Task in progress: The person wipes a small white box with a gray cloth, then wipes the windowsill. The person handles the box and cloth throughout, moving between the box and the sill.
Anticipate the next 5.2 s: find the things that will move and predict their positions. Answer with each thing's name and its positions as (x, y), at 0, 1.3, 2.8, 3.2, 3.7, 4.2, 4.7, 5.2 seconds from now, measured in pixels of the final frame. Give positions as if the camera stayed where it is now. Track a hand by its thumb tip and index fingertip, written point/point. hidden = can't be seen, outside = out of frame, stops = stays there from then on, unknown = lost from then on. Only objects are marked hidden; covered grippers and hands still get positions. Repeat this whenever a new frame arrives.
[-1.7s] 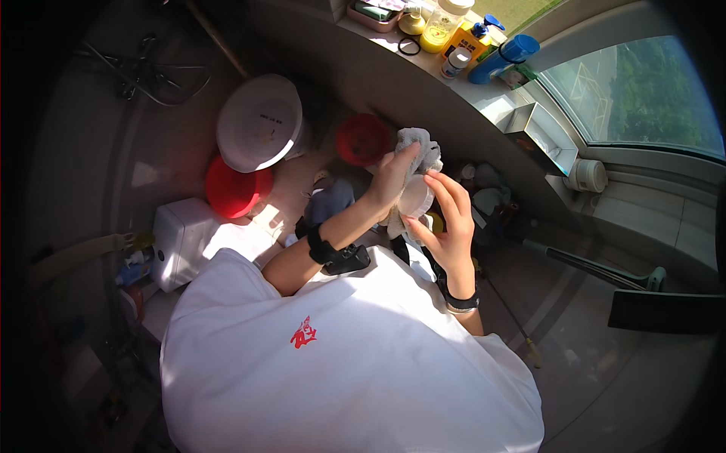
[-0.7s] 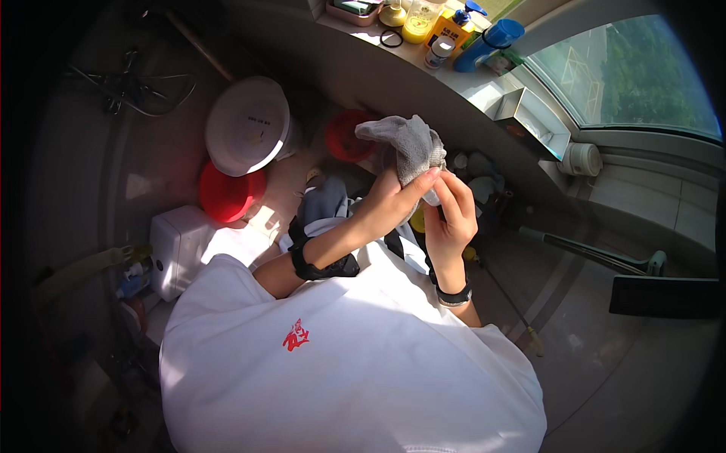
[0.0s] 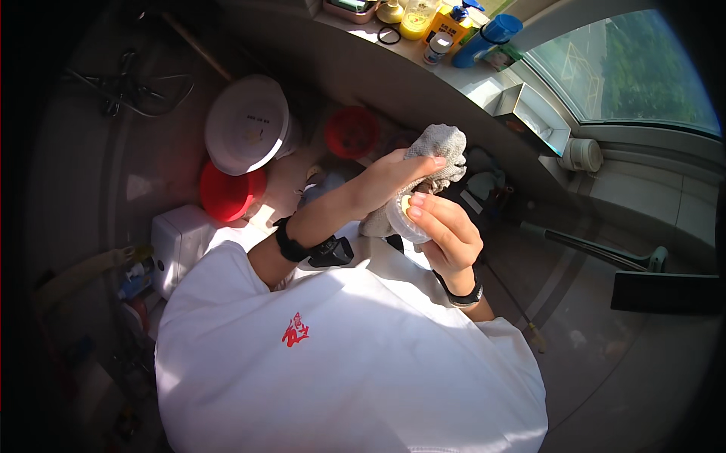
gray cloth: (438, 152) (402, 133) (422, 145) (422, 136) (411, 146) (404, 133) (373, 117) (296, 91)
small clear round container: (408, 216) (482, 172) (497, 189) (472, 208) (472, 202) (448, 199) (417, 151) (310, 95)
left hand: (443, 159)/(452, 172) (430, 157)/(434, 135) (435, 142)/(449, 145) (433, 149)/(434, 158) (424, 158)/(422, 165) (424, 153)/(421, 151) (389, 125)/(393, 125) (301, 86)/(312, 87)
right hand: (412, 221)/(410, 206) (448, 184)/(464, 166) (437, 175)/(455, 165) (409, 192)/(424, 184) (431, 192)/(440, 178) (408, 185)/(436, 151) (398, 172)/(407, 161) (329, 138)/(334, 126)

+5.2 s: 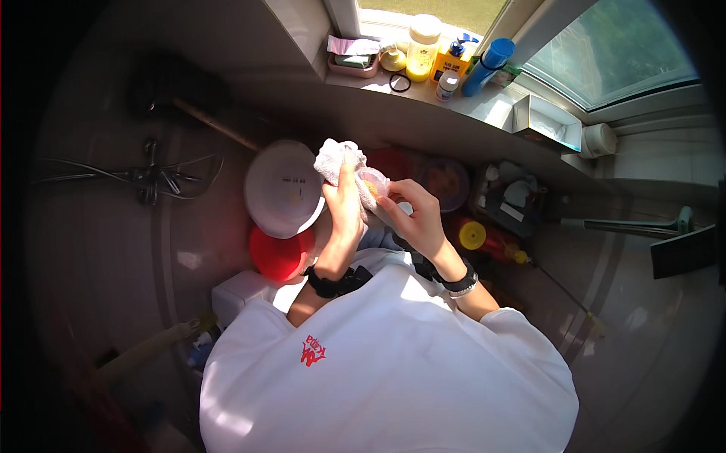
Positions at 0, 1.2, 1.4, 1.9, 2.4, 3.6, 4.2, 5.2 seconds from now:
gray cloth: (339, 163) (269, 197) (275, 191) (309, 182) (339, 186) (450, 159) (463, 172) (411, 159)
small clear round container: (373, 183) (427, 90) stops
left hand: (343, 158)/(351, 155) (255, 176)/(266, 173) (268, 175)/(279, 174) (312, 170)/(323, 175) (345, 174)/(355, 181) (407, 146)/(420, 137) (410, 151)/(415, 145) (456, 155)/(459, 152)
right hand: (384, 202)/(385, 190) (431, 100)/(429, 99) (429, 106)/(427, 106) (412, 194)/(401, 173) outside/(338, 437) (485, 181)/(477, 160) (509, 159)/(498, 152) (539, 146)/(530, 143)

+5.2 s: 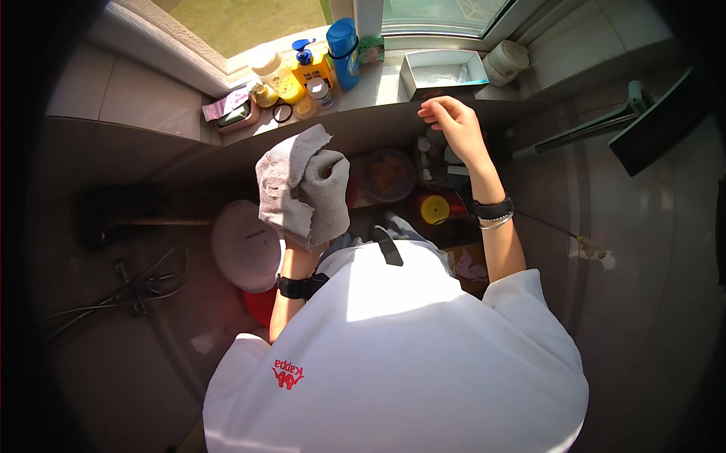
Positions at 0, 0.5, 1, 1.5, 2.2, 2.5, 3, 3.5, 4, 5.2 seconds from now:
gray cloth: (304, 188) (299, 214) (308, 218) (310, 213) (316, 214) (315, 234) (319, 263) (307, 339) (300, 374) (406, 416)
crumpled clear plastic wrapper: (441, 77) (436, 79) (432, 81) (438, 66) (454, 61) (451, 77) (339, 163) (269, 282) (261, 317) (291, 357)
left hand: (346, 161)/(345, 157) (324, 238)/(322, 230) (324, 250)/(320, 241) (326, 245)/(322, 235) (324, 246)/(319, 234) (322, 250)/(317, 238) (316, 289)/(311, 272) (298, 353)/(293, 334) (300, 388)/(290, 374) (404, 424)/(405, 426)
right hand: (430, 104)/(422, 106) (434, 80)/(435, 72) (433, 77)/(435, 75) (440, 59)/(443, 54) (463, 50)/(453, 49) (453, 69)/(435, 66) (341, 147)/(338, 150) (271, 264)/(270, 266) (261, 303)/(260, 304) (287, 347)/(288, 346)

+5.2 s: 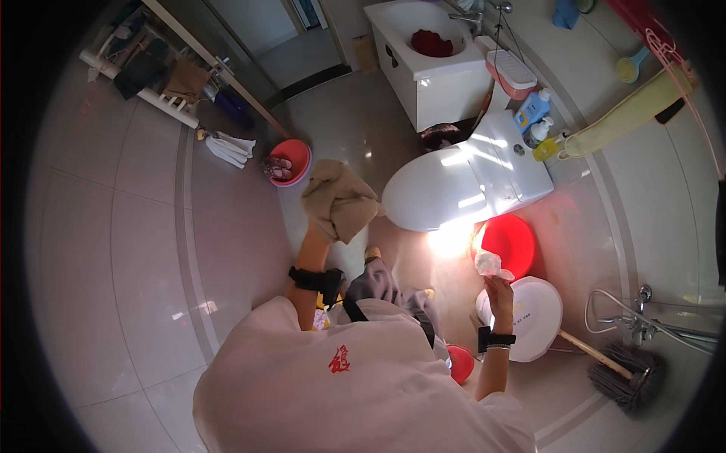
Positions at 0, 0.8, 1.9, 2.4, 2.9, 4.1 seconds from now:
gray cloth: (339, 199) (320, 192) (336, 119) (357, 102) (357, 101) (375, 105)
crumpled clear plastic wrapper: (490, 265) (446, 200) (451, 163) (446, 153) (437, 142) hidden
left hand: (339, 188)/(335, 176) (305, 191)/(303, 181) (316, 129)/(319, 118) (358, 99)/(364, 93) (344, 98)/(348, 95) (359, 101)/(367, 97)
right hand: (495, 278)/(493, 274) (458, 204)/(458, 204) (453, 171)/(452, 172) (447, 156)/(447, 159) (438, 145)/(437, 147) (444, 169)/(442, 171)

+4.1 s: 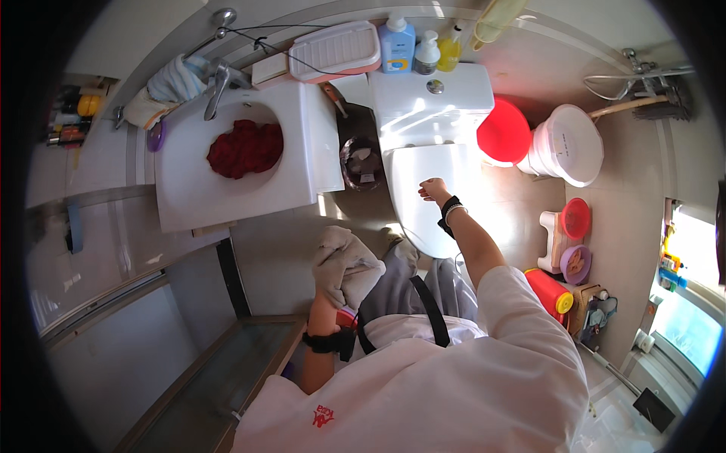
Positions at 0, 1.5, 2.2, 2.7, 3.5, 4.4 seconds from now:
gray cloth: (346, 266) (556, 299) (605, 257) (622, 247) (650, 273) (649, 285)
small open white box: hidden (653, 315) (653, 315) (653, 315) (652, 315) (667, 288)
left hand: (341, 289)/(330, 273) (561, 284)/(558, 279) (609, 240)/(607, 235) (621, 239)/(619, 233) (658, 257)/(656, 260) (659, 282)/(658, 259)
right hand: (420, 183)/(420, 186) (586, 311)/(582, 309) (604, 321)/(602, 318) (636, 320)/(638, 322) (644, 317)/(646, 317) (654, 302)/(659, 298)

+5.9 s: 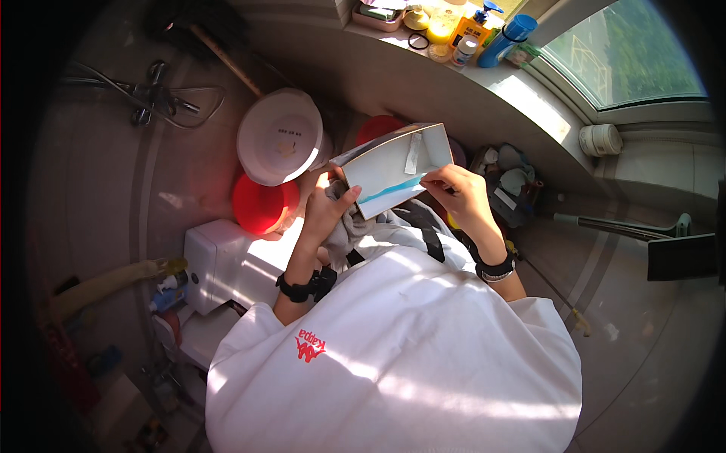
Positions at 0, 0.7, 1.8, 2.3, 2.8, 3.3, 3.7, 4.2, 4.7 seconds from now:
gray cloth: (344, 223) (291, 249) (260, 292) (267, 293) (265, 287) (265, 289) (257, 286) stops
small open white box: (392, 169) (292, 181) (258, 255) (261, 251) (263, 250) (271, 255) (263, 249) (261, 242) (261, 242)
left hand: (358, 191)/(345, 181) (275, 213)/(276, 210) (262, 279)/(245, 272) (266, 276)/(249, 267) (263, 272)/(250, 264) (267, 275)/(251, 262) (257, 269)/(246, 260) (250, 265)/(243, 256) (252, 266)/(241, 254)
right hand: (425, 186)/(427, 181) (355, 230)/(354, 224) (276, 235)/(274, 229) (263, 260)/(260, 256) (277, 249)/(272, 247) (272, 250)/(271, 246) (294, 244)/(290, 240) (343, 228)/(338, 216) (306, 218)/(310, 215)

